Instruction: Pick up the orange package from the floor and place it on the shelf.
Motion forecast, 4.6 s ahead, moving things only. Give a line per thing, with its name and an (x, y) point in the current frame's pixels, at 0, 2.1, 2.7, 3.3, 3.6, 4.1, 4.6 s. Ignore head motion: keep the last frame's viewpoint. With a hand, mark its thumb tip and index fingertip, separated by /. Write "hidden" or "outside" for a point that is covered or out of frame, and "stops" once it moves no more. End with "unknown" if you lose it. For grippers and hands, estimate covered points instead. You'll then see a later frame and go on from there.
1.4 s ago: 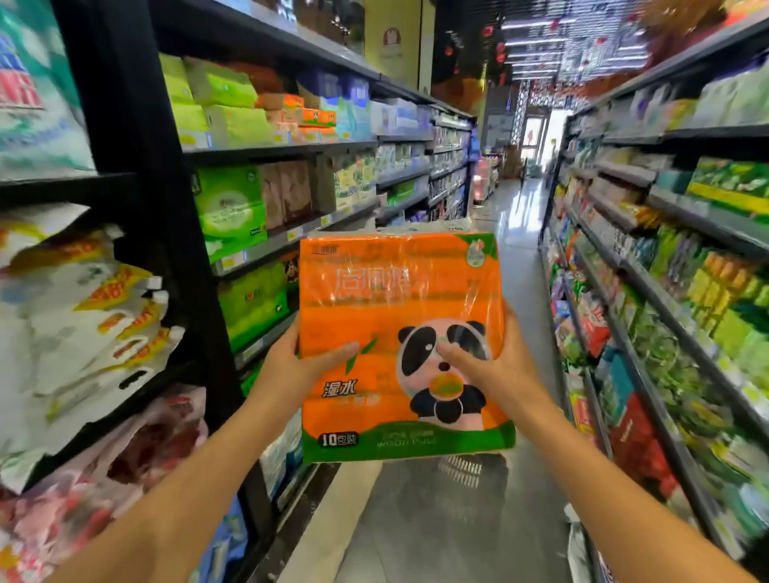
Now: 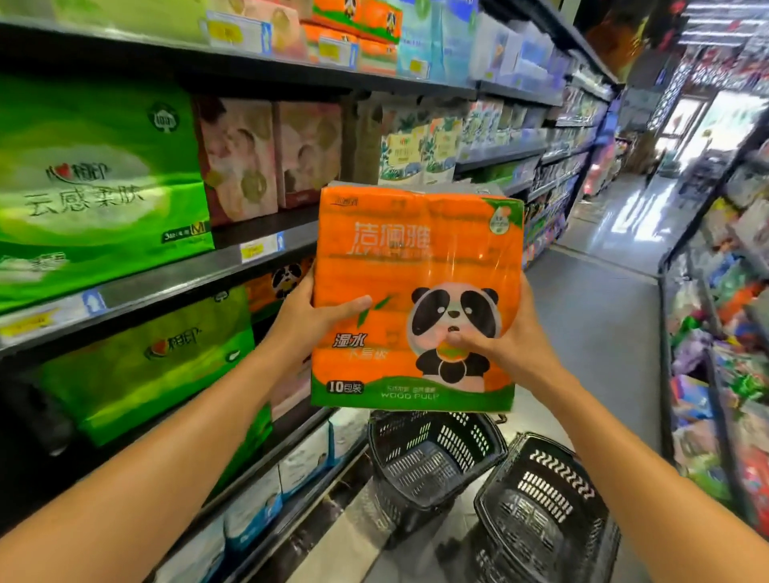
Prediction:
orange panda tissue package: (416, 298) (329, 285) (308, 294) (303, 294) (294, 296) (300, 289) (324, 276)
left hand: (369, 297)/(346, 267) (307, 324)/(294, 341) (288, 324)/(250, 304) (286, 335)/(271, 289) (270, 328)/(258, 292) (284, 325)/(271, 289) (288, 316)/(261, 301)
right hand: (450, 334)/(501, 263) (350, 297)/(358, 297) (328, 304)/(335, 271) (327, 309)/(320, 275) (322, 311)/(311, 277) (323, 304)/(311, 271) (345, 285)/(335, 273)

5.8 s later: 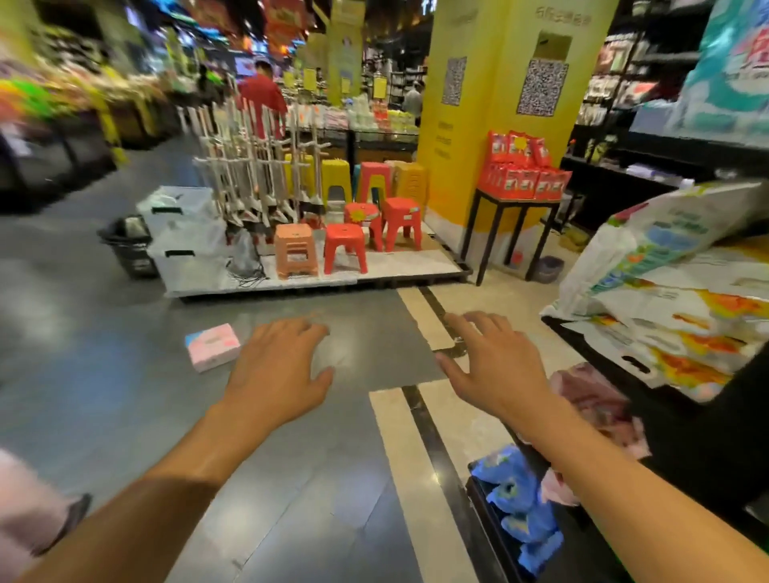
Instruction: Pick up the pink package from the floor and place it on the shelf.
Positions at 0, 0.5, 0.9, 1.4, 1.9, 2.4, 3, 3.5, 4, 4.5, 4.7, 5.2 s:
pink Cotton Soft tissue package: (213, 346) (213, 346) (213, 346) (213, 346) (213, 346) (213, 346) (213, 346) (208, 345) (206, 348) (186, 302) (155, 264) (71, 168)
left hand: (333, 372)/(323, 339) (256, 307)/(240, 285) (197, 279)/(183, 251) (172, 233)/(161, 221) (156, 214)/(144, 207) (156, 219)/(148, 214) (179, 286)/(174, 284) (199, 343)/(180, 343) (202, 346)/(189, 359) (173, 295)/(146, 305) (141, 263)/(122, 262) (61, 176)/(15, 156)
right hand: (437, 353)/(448, 316) (339, 279)/(341, 255) (268, 258)/(267, 236) (224, 227)/(223, 212) (199, 213)/(196, 203) (191, 210)/(190, 204) (209, 287)/(209, 283) (216, 337)/(234, 330) (215, 337)/(223, 335) (191, 287)/(186, 284) (164, 247)/(152, 242) (82, 151)/(54, 132)

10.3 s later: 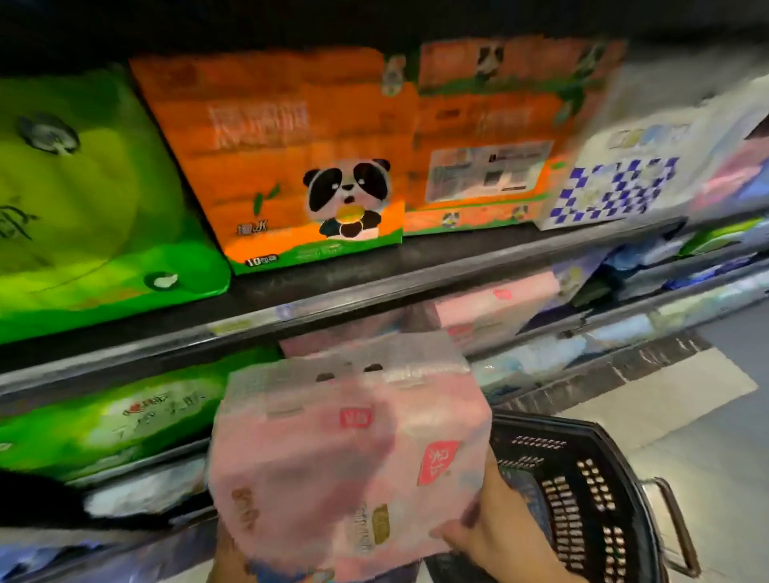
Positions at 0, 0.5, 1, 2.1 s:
pink Cotton Soft tissue package: (354, 469) (361, 343) (354, 341) (351, 359)
left hand: outside/(207, 559) (317, 417)/(290, 390) (321, 399)/(277, 364) (283, 418)/(272, 366)
right hand: (436, 529)/(474, 422) (401, 399)/(429, 358) (388, 374)/(414, 336) (389, 377)/(420, 335)

